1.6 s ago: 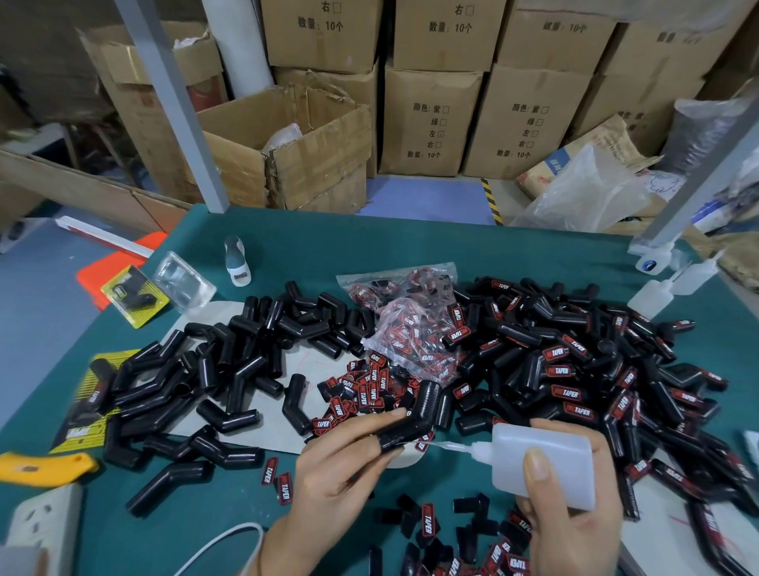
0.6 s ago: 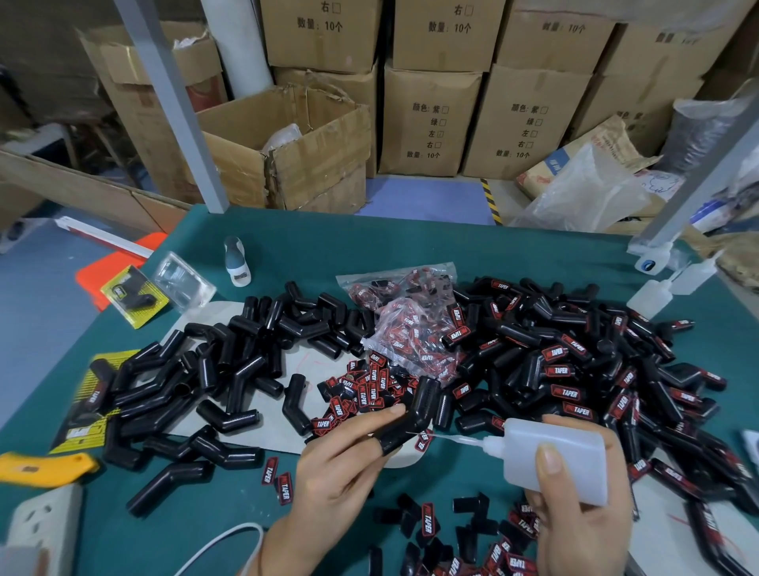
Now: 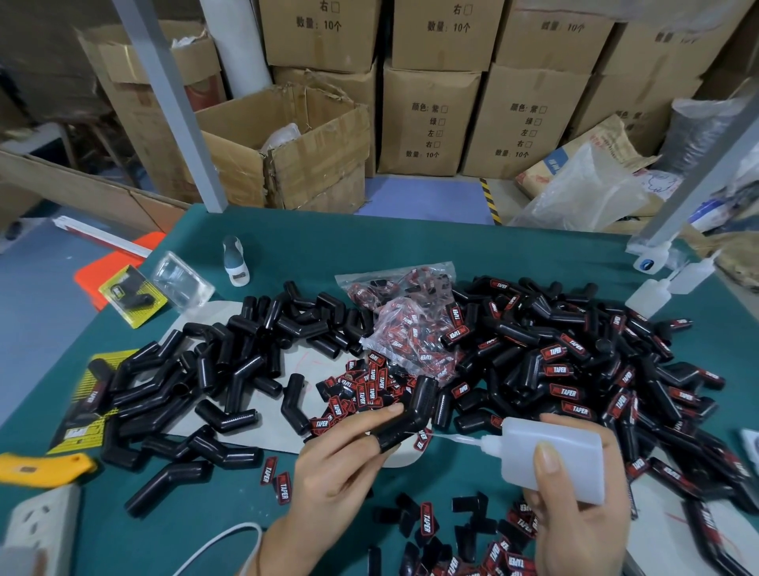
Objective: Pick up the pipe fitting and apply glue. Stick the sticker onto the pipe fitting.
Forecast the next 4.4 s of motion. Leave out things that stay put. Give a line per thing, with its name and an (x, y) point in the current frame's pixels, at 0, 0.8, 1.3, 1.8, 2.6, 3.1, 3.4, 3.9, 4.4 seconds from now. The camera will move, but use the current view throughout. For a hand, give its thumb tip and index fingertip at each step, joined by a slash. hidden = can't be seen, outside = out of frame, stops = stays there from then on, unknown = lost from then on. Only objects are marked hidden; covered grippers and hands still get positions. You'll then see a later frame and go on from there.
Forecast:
black angled pipe fitting: (413, 418) (361, 403) (375, 412) (378, 414) (347, 393) (361, 400) (366, 402) (362, 404) (377, 424)
white squeeze glue bottle: (550, 458) (471, 447) (469, 454) stops
red and black logo sticker: (427, 518) (427, 518) (427, 518) (413, 510) (393, 519) (399, 504) (404, 492) (415, 467) (398, 459)
left hand: (388, 431)/(386, 439) (357, 395)/(353, 395) (379, 421)/(362, 360) (366, 417)/(386, 378) (346, 406)/(360, 372) (357, 412)/(365, 390) (361, 413)/(371, 389) (359, 407)/(355, 367) (366, 423)/(357, 367)
right hand: (550, 451)/(545, 422) (450, 454)/(469, 441) (423, 515)/(421, 489) (429, 518)/(434, 521) (391, 505)/(389, 493) (415, 514)/(406, 539) (395, 545)/(394, 541) (414, 480)/(424, 466) (402, 477)/(406, 464)

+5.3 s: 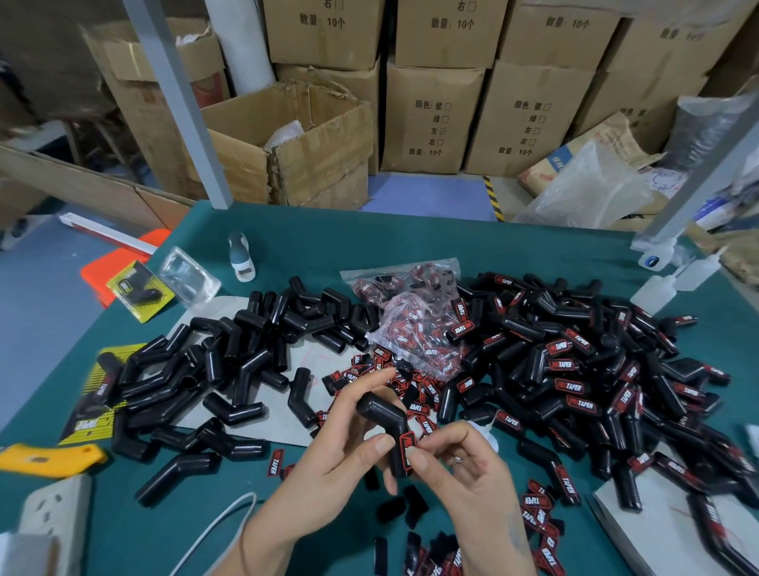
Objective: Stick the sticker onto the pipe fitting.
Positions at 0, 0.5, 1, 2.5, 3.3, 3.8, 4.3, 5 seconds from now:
black angled pipe fitting: (393, 422) (393, 422) (394, 422) (395, 421) (372, 403) (394, 422) (395, 424) (413, 432)
red and black logo sticker: (407, 450) (407, 450) (407, 449) (408, 446) (394, 421) (418, 438) (420, 437) (434, 445)
left hand: (385, 423)/(379, 365) (388, 426)/(384, 368) (388, 425)/(381, 367) (399, 433)/(389, 370) (385, 415)/(353, 350) (414, 437)/(388, 391) (413, 444)/(398, 408) (420, 440)/(410, 411)
right hand: (409, 463)/(418, 454) (409, 465)/(422, 458) (407, 464)/(423, 457) (406, 465)/(425, 458) (425, 426)/(422, 445) (410, 459)/(415, 441) (414, 454)/(417, 441) (421, 453)/(423, 441)

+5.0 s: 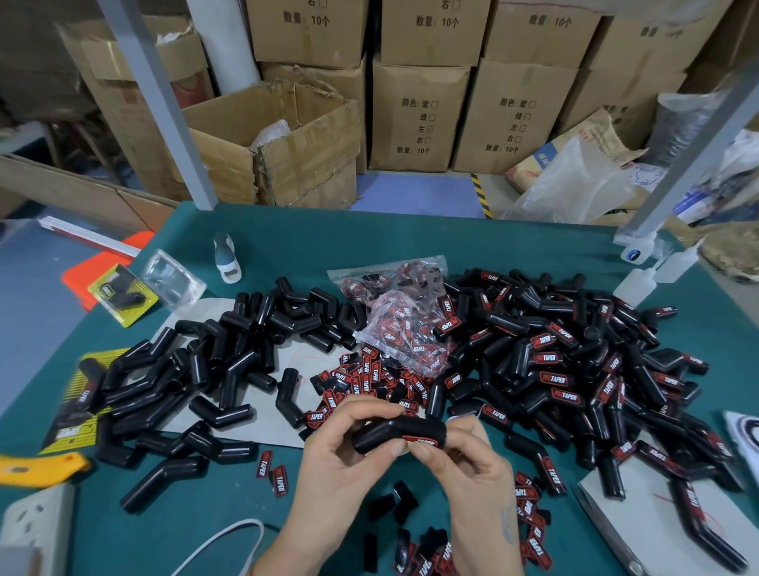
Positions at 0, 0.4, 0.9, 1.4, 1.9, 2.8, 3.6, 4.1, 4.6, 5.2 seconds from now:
black angled pipe fitting: (398, 429) (396, 431) (395, 430) (394, 429) (392, 428) (391, 430) (381, 431) (378, 428) stops
red and black logo sticker: (420, 441) (417, 441) (417, 439) (419, 440) (418, 440) (420, 441) (410, 440) (406, 435) stops
left hand: (405, 436)/(396, 408) (402, 431)/(402, 410) (400, 432)/(396, 408) (396, 435)/(413, 433) (395, 431)/(409, 423) (399, 436)/(414, 425) (393, 432)/(407, 421) stops
right hand: (407, 449)/(409, 438) (405, 452)/(405, 442) (409, 450)/(403, 442) (412, 452)/(401, 444) (425, 436)/(403, 448) (427, 434)/(413, 463) (418, 430)/(409, 472) (419, 428)/(407, 478) (421, 429)/(406, 473) (414, 431)/(403, 478)

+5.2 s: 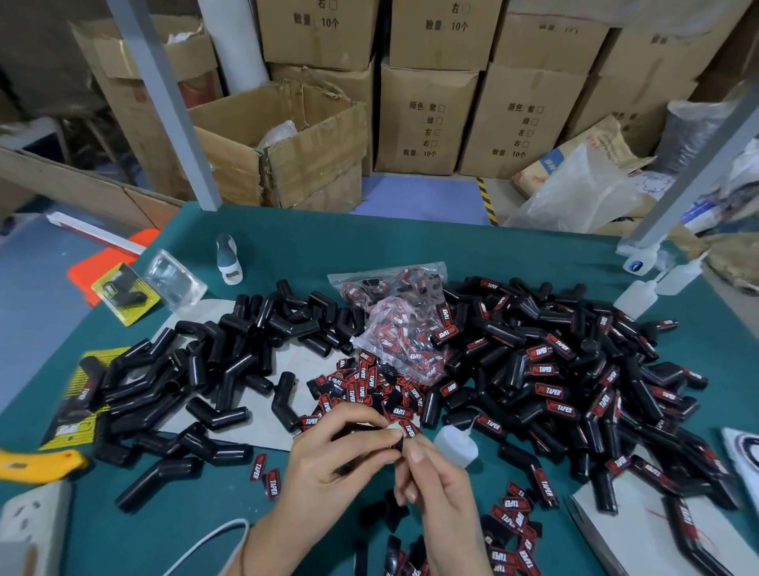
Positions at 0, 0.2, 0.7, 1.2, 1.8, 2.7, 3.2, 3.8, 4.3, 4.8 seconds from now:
black angled pipe fitting: (365, 436) (367, 433) (369, 432) (369, 430) (369, 431) (374, 431) (375, 438) (386, 445) (385, 445) (379, 444)
red and black logo sticker: (397, 443) (397, 443) (397, 443) (396, 444) (396, 446) (399, 447) (398, 444) (411, 450) (406, 451) (404, 443)
left hand: (393, 441)/(397, 425) (393, 443)/(399, 425) (383, 440)/(402, 421) (384, 440)/(395, 416) (384, 439)/(393, 415) (385, 439)/(397, 406) (384, 443)/(397, 417) (395, 452)/(403, 422) (396, 447)/(397, 435) (388, 440)/(403, 430)
right hand: (405, 440)/(394, 487) (405, 439)/(394, 482) (395, 449)/(379, 455) (394, 450)/(392, 477) (401, 444)/(388, 488) (404, 444)/(413, 506) (409, 441)/(391, 479) (393, 455)/(385, 433) (407, 447)/(384, 449) (410, 445)/(384, 460)

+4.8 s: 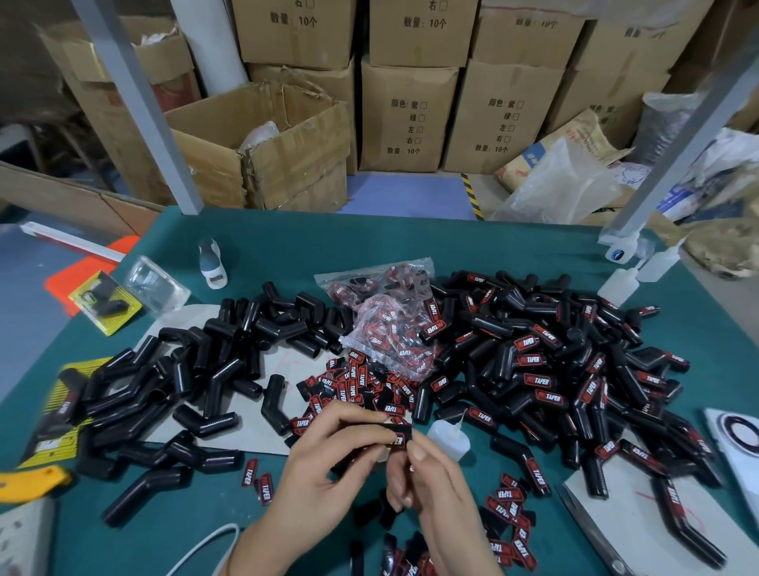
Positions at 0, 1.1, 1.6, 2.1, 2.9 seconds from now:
right hand: (401, 442)/(376, 459) (395, 442)/(371, 453) (391, 465)/(367, 462) unknown

